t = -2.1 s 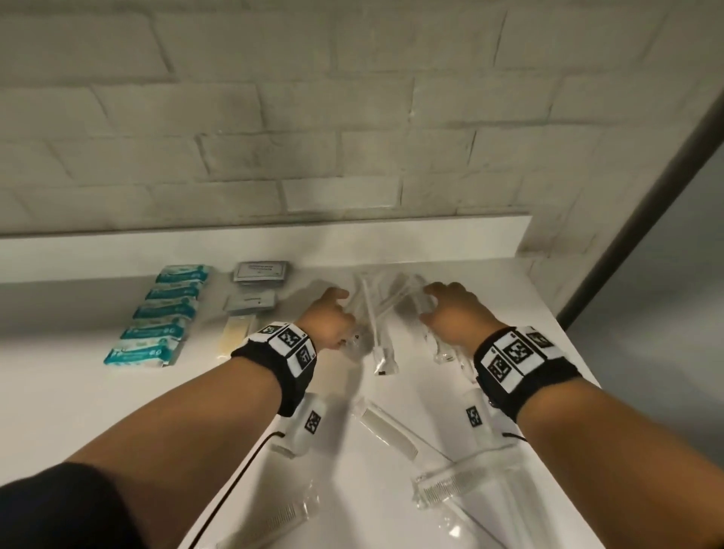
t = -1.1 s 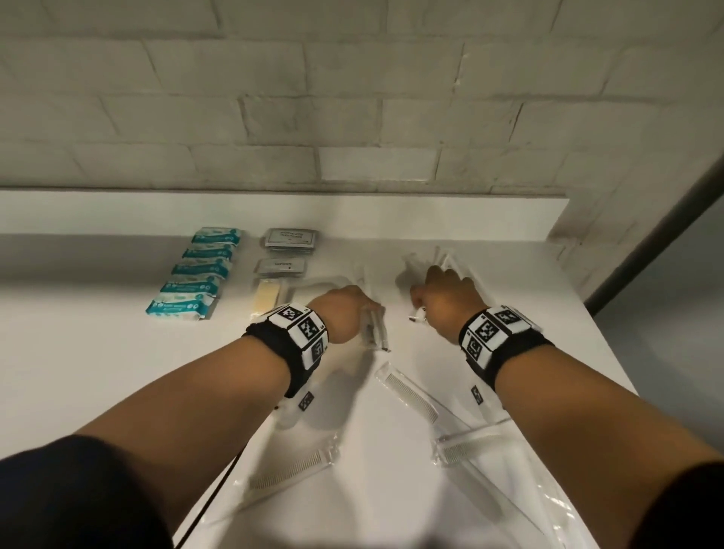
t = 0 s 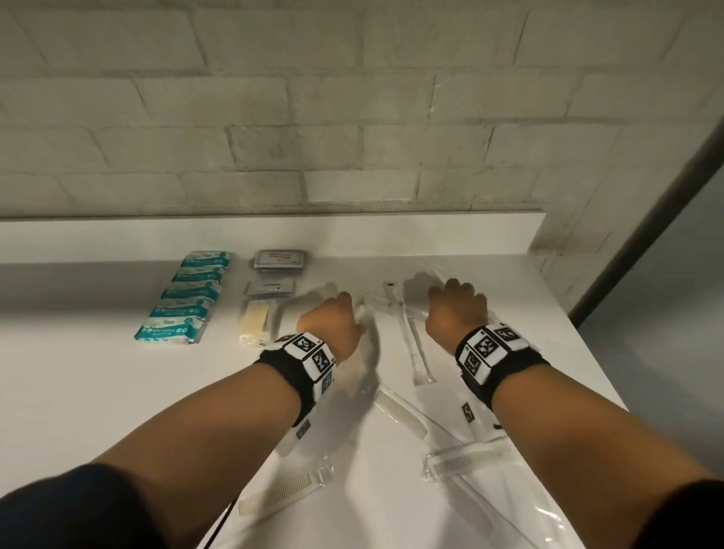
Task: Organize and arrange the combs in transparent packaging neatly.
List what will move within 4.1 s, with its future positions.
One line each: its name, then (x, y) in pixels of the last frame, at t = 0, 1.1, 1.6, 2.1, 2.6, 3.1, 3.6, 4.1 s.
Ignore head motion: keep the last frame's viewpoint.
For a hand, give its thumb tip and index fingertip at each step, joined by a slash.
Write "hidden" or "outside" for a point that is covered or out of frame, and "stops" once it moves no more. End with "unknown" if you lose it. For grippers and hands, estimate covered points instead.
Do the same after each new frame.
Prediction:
wrapped white toothbrush: (366, 317) (324, 265) stops
wrapped white toothbrush: (409, 334) (345, 287) (344, 275) stops
wrapped white toothbrush: hidden hidden (358, 247) (367, 276) (345, 270) (355, 254) stops
wrapped white toothbrush: (435, 307) (435, 307) (435, 307) (435, 307) (435, 307) (435, 272) (416, 271) hidden
wrapped white toothbrush: hidden (487, 312) (487, 312) (487, 312) (487, 312) (462, 314) (437, 315) hidden
left hand: (365, 319)/(344, 307) (331, 313)/(330, 297) (361, 329)/(354, 283) (366, 332)/(354, 288) (367, 339)/(356, 290) (391, 330)/(369, 283) (380, 332)/(365, 286) (368, 340)/(356, 290)
right hand: (435, 314)/(438, 299) (348, 300)/(356, 292) (389, 257)/(383, 257) (381, 298)/(398, 298) (375, 314)/(376, 298) (450, 299)/(457, 298) (424, 287)/(429, 286) (363, 297)/(378, 297)

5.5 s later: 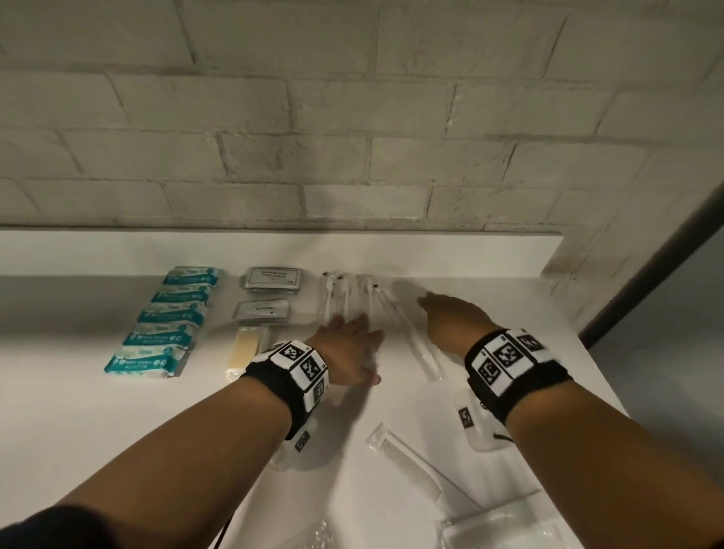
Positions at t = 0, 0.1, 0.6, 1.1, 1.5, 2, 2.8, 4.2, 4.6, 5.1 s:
wrapped white toothbrush: (328, 303) (328, 303) (328, 303) (328, 303) (326, 300) (334, 293) (335, 301) (337, 317) stops
wrapped white toothbrush: (346, 302) (346, 302) (346, 302) (346, 302) (347, 295) (352, 296) (352, 295) (357, 317) stops
wrapped white toothbrush: (366, 303) (366, 303) (366, 303) (366, 303) (366, 303) (366, 303) (377, 322) (376, 316) stops
wrapped white toothbrush: (405, 328) (405, 328) (405, 328) (405, 328) (405, 328) (405, 328) (391, 327) (388, 314) stops
wrapped white toothbrush: hidden hidden (413, 309) (421, 334) (413, 333) (417, 324) (403, 323) (399, 311) stops
comb in clear wrapper: (305, 537) (305, 537) (305, 537) (305, 537) (305, 537) (305, 537) (305, 537) outside outside (407, 492)
comb in clear wrapper: (419, 469) (419, 469) (419, 469) (419, 469) (419, 469) (419, 469) (419, 469) outside outside (534, 491)
comb in clear wrapper: (492, 521) (492, 521) (492, 521) (492, 521) (492, 521) (492, 521) (492, 521) outside (500, 527) (535, 499)
comb in clear wrapper: hidden hidden hidden hidden hidden hidden (539, 547) outside outside (553, 530)
comb in clear wrapper: hidden hidden hidden hidden hidden hidden outside outside (510, 546) (533, 515)
left hand: (380, 382)/(383, 334) (381, 382)/(382, 335) (386, 380)/(380, 317) (406, 369)/(396, 328) (379, 334)/(360, 293) (382, 342)/(355, 293) (390, 367)/(374, 306) outside/(272, 535) outside/(286, 524) (424, 484)/(407, 430)
right hand: (438, 317)/(418, 298) (426, 326)/(423, 317) (409, 315)/(415, 298) (434, 326)/(419, 322) (410, 333)/(423, 322) (425, 316)/(426, 294) (400, 367)/(396, 319) outside/(478, 545) outside (525, 501)/(523, 411)

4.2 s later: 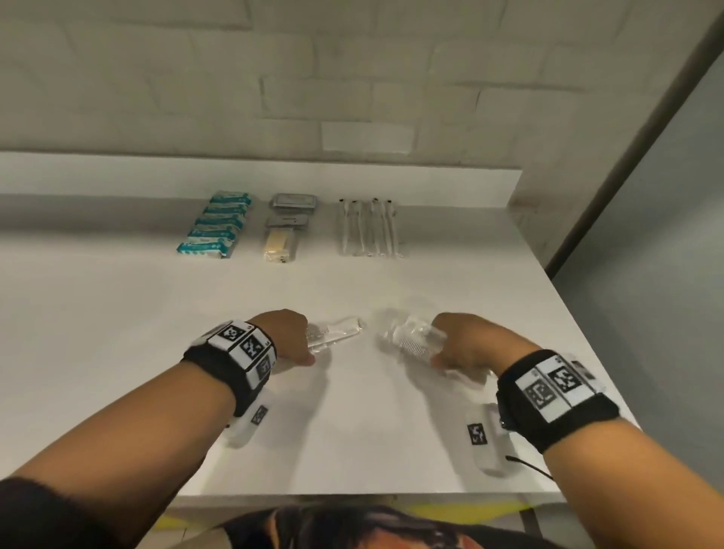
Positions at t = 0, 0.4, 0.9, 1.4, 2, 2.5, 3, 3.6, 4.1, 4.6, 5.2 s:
comb in clear wrapper: (322, 336) (318, 337) (392, 301) (418, 265) (443, 231) (439, 226) (440, 226) (444, 225) (445, 216) stops
comb in clear wrapper: (419, 337) (402, 363) (466, 295) (461, 248) (476, 246) (454, 237) (469, 218) stops
comb in clear wrapper: (428, 344) (453, 339) (481, 333) (494, 330) (494, 330) (494, 330) (497, 332) (494, 260) (470, 243) (484, 231) (484, 231)
comb in clear wrapper: (452, 362) (470, 353) (489, 342) (488, 338) (488, 338) (488, 338) (488, 338) (488, 338) (488, 338) (484, 334) (514, 267)
comb in clear wrapper: (441, 357) (458, 349) (477, 341) stops
left hand: (316, 359)/(301, 338) (313, 357)/(310, 335) (402, 304)/(393, 283) (462, 217)/(456, 248) (441, 243)/(426, 238) (441, 258)/(433, 255) (442, 256)/(433, 251) (443, 252)/(436, 243) (463, 257)/(452, 254) (465, 251)/(454, 245) (465, 249)/(459, 238)
right hand: (438, 360)/(435, 335) (425, 379)/(416, 361) (468, 316)/(473, 269) (485, 248)/(474, 246) (473, 243)/(481, 254) (462, 258)/(455, 238) (470, 295)/(475, 262) (491, 243)/(494, 227) (478, 259)/(475, 235) (459, 307)/(464, 302) (512, 268)/(497, 246)

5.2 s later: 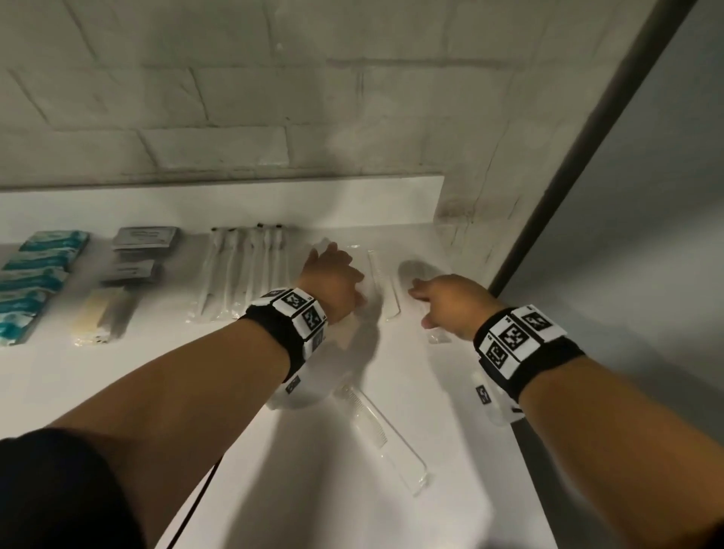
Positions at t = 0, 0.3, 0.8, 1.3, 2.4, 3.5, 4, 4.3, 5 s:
comb in clear wrapper: (328, 251) (337, 258) (334, 257) (339, 258) (330, 268) (339, 258) (335, 262) (329, 264) (327, 268)
comb in clear wrapper: (355, 258) (355, 258) (355, 258) (355, 258) (355, 258) (364, 252) (360, 254) (359, 273) (359, 273)
comb in clear wrapper: (431, 315) (416, 295) (409, 276) (409, 276) (409, 276) (410, 289) (408, 290) (405, 268) (404, 264)
comb in clear wrapper: (382, 437) (382, 437) (382, 437) (387, 402) (434, 282) (434, 263) (431, 261) (425, 264) (425, 264)
left hand: (366, 296)/(363, 276) (394, 306)/(384, 285) (383, 300)/(383, 290) (376, 291)/(383, 281) (416, 302)/(410, 275) (389, 302)/(385, 277) (394, 304)/(391, 278) (352, 294)/(356, 278) (327, 299)/(333, 274)
right hand: (426, 320)/(410, 286) (414, 296)/(402, 265) (376, 332)/(388, 329) (381, 406)/(374, 376) (439, 304)/(427, 270) (421, 302)/(413, 284) (416, 310)/(404, 292) (399, 301)/(389, 292) (384, 315)/(363, 299)

